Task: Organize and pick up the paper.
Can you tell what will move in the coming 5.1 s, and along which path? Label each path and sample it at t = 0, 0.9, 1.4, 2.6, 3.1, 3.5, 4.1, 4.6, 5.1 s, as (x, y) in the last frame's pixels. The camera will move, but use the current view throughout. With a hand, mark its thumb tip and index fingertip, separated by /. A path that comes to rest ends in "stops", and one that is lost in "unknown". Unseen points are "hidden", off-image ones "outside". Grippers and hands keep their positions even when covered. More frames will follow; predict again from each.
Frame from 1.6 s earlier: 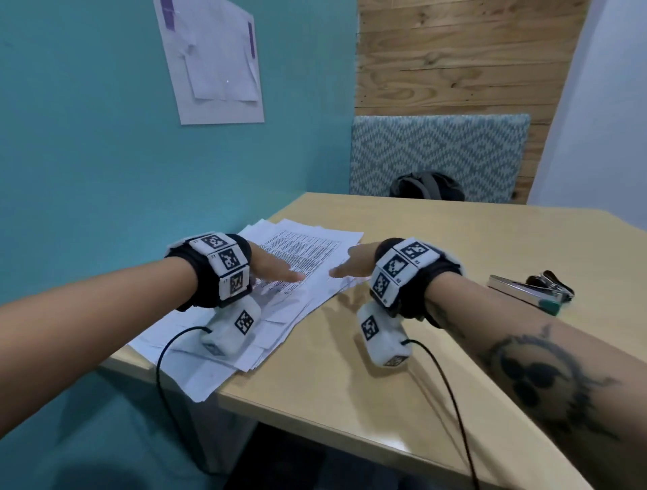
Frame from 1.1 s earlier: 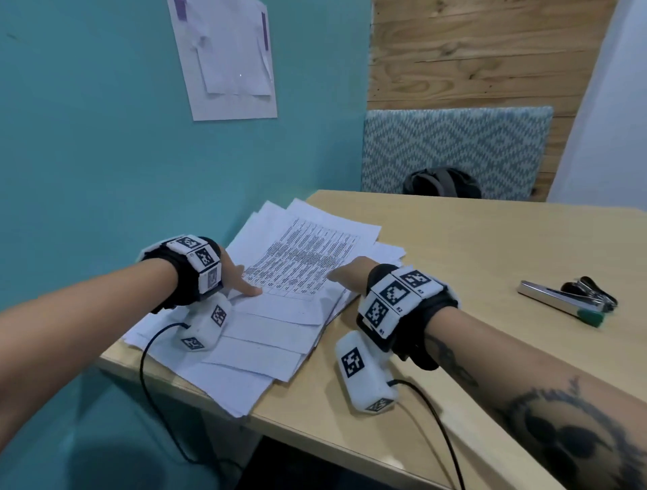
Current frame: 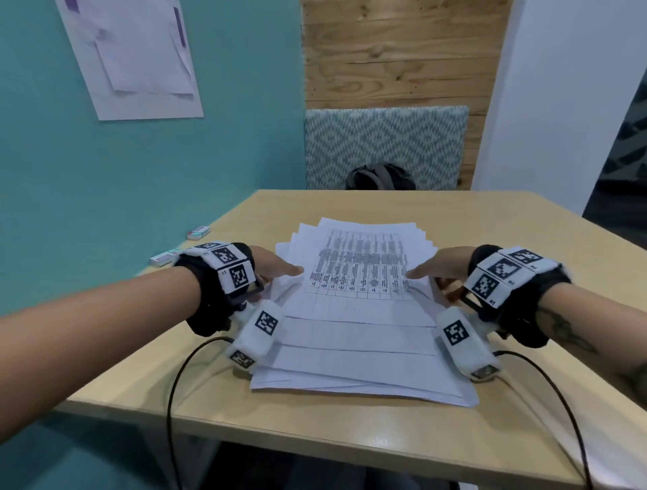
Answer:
stack of printed white paper: (356, 303) (363, 317) (360, 322) (354, 284) (350, 314) (353, 315) (388, 106) (375, 158) (353, 153)
left hand: (303, 272)/(268, 281) (320, 262)/(294, 277) (318, 271)/(305, 277) (316, 213)/(307, 214) (294, 257)/(292, 276) (304, 252)/(300, 270) (321, 44)/(306, 34) (275, 45)/(301, 54) outside
right hand: (406, 275)/(436, 297) (410, 270)/(426, 291) (398, 278)/(411, 284) (403, 223)/(429, 201) (397, 267)/(407, 278) (404, 267)/(414, 284) (453, 61)/(461, 40) (456, 122)/(442, 100) (416, 109)/(415, 70)

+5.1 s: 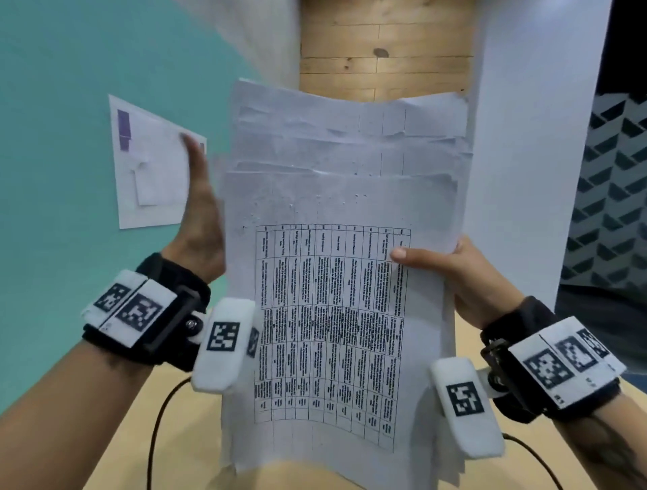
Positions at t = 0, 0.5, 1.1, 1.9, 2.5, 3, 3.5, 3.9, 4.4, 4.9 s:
stack of printed white paper: (339, 288) (339, 288) (343, 228) (329, 285) (333, 288) (327, 309) (319, 305) (327, 300) (334, 414) (332, 438)
left hand: (183, 135)/(293, 150) (194, 246)/(284, 215) (299, 195)/(274, 217) (232, 160)/(267, 153) (279, 218)/(284, 192) (279, 231)/(286, 211) (274, 232)/(273, 217) (265, 211)/(260, 195) (283, 388)/(277, 396) (262, 370)/(283, 399)
right hand: (387, 264)/(386, 235) (392, 247)/(395, 232) (390, 213)/(406, 177) (381, 193)/(394, 151) (382, 134)/(401, 81) (257, 181)/(267, 151) (350, 127)/(391, 63) (398, 335)/(384, 312) (376, 390)/(388, 400) (389, 396)/(391, 418)

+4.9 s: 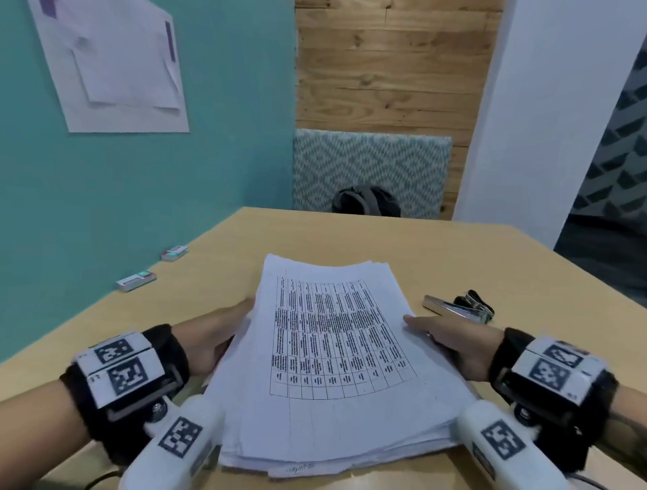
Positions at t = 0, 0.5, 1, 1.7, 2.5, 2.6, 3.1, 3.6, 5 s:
stack of printed white paper: (334, 362) (354, 222) (374, 220) (380, 230) (365, 230) (369, 226) (383, 226) (377, 226) (372, 216)
left hand: (258, 296)/(282, 325) (297, 228)/(288, 201) (257, 214)/(275, 197) (265, 250)/(266, 249) (260, 198)/(265, 124) (309, 209)/(276, 129) (309, 144)/(278, 115) (324, 19)/outside (330, 208)/(318, 189)
right hand: (394, 322)/(395, 343) (409, 235)/(411, 219) (436, 222)/(474, 243) (447, 183)/(426, 184) (419, 191)/(416, 217) (416, 184)/(417, 202) (441, 182)/(473, 148) (492, 41)/outside (426, 131)/(434, 163)

